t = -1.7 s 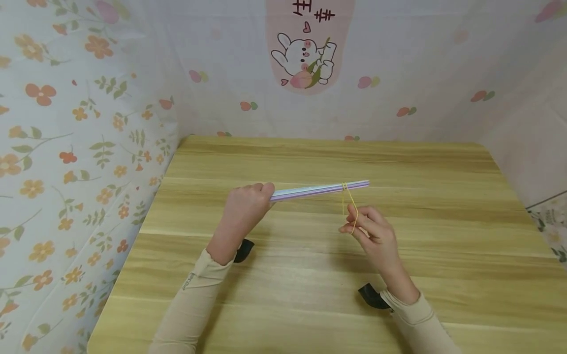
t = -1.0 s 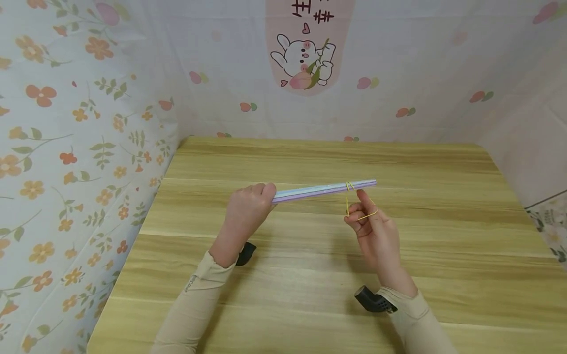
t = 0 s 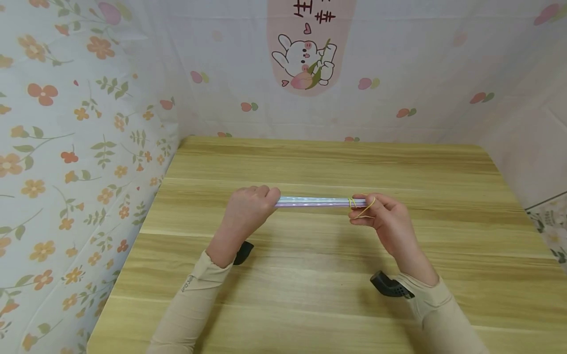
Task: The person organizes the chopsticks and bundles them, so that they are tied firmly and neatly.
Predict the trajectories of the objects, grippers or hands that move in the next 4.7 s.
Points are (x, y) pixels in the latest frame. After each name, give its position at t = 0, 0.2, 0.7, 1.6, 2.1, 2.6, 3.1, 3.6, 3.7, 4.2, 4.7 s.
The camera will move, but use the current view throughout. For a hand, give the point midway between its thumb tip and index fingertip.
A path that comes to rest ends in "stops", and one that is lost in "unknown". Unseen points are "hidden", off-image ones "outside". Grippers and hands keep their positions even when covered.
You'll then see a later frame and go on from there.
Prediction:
left hand: (277, 199) (277, 199) (276, 199) (266, 196) (266, 197) (267, 197) stops
right hand: (365, 200) (361, 200) (360, 201) (358, 205) (359, 212) (352, 212) (345, 213) (343, 210) (345, 208) (360, 217) (352, 214)

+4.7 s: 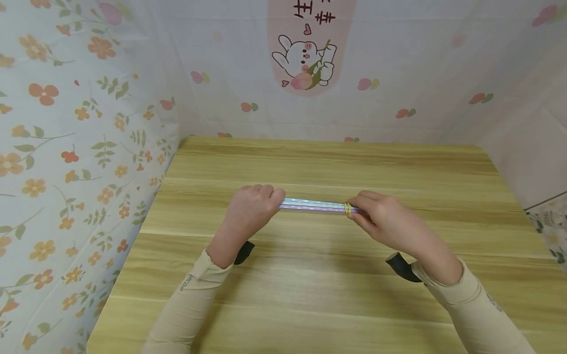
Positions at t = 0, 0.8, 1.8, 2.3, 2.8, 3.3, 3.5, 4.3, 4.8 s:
yellow rubber band: (348, 209) (345, 210) (341, 207) (342, 210) (340, 208) (339, 210) stops
right hand: (351, 214) (340, 211) (347, 213) (346, 216) (340, 213) (335, 213) (331, 210) (341, 217) (340, 218)

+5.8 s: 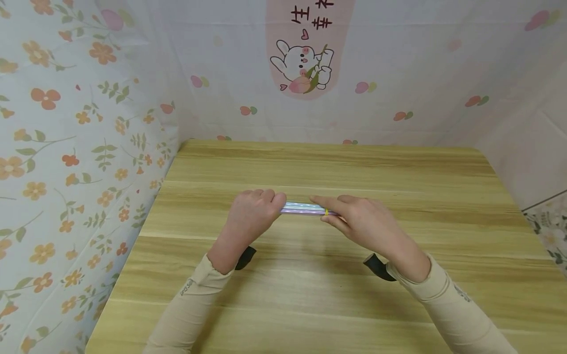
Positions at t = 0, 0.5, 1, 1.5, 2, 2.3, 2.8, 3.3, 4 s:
left hand: (281, 203) (275, 199) (270, 202) (270, 201) (272, 199) (274, 198) (282, 199) (277, 199) (275, 200)
right hand: (320, 211) (325, 208) (334, 215) (331, 212) (325, 208) (322, 208) (315, 209) (325, 213) (326, 216)

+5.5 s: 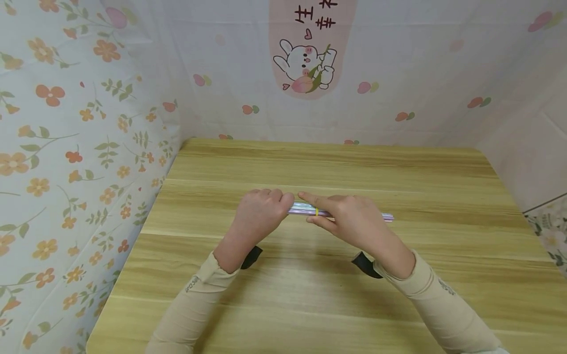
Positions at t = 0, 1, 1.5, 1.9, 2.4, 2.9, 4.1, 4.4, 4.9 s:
yellow rubber band: (317, 211) (318, 208) (317, 208) (315, 208) (312, 208) (312, 207) (308, 208) (306, 207) (301, 205)
right hand: (307, 210) (323, 215) (319, 215) (311, 210) (305, 207) (316, 213) (300, 208) (299, 206) (320, 207)

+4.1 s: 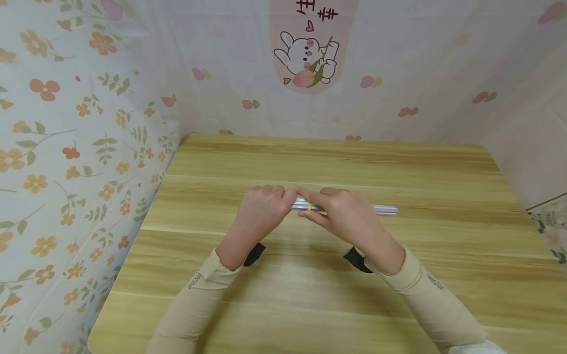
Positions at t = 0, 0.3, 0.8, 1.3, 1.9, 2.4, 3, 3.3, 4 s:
left hand: (292, 196) (294, 191) (287, 198) (288, 205) (294, 207) (294, 206) (296, 207) (295, 207) (290, 211)
right hand: (301, 205) (300, 204) (322, 205) (337, 210) (340, 208) (341, 208) (339, 211) (337, 210) (331, 214)

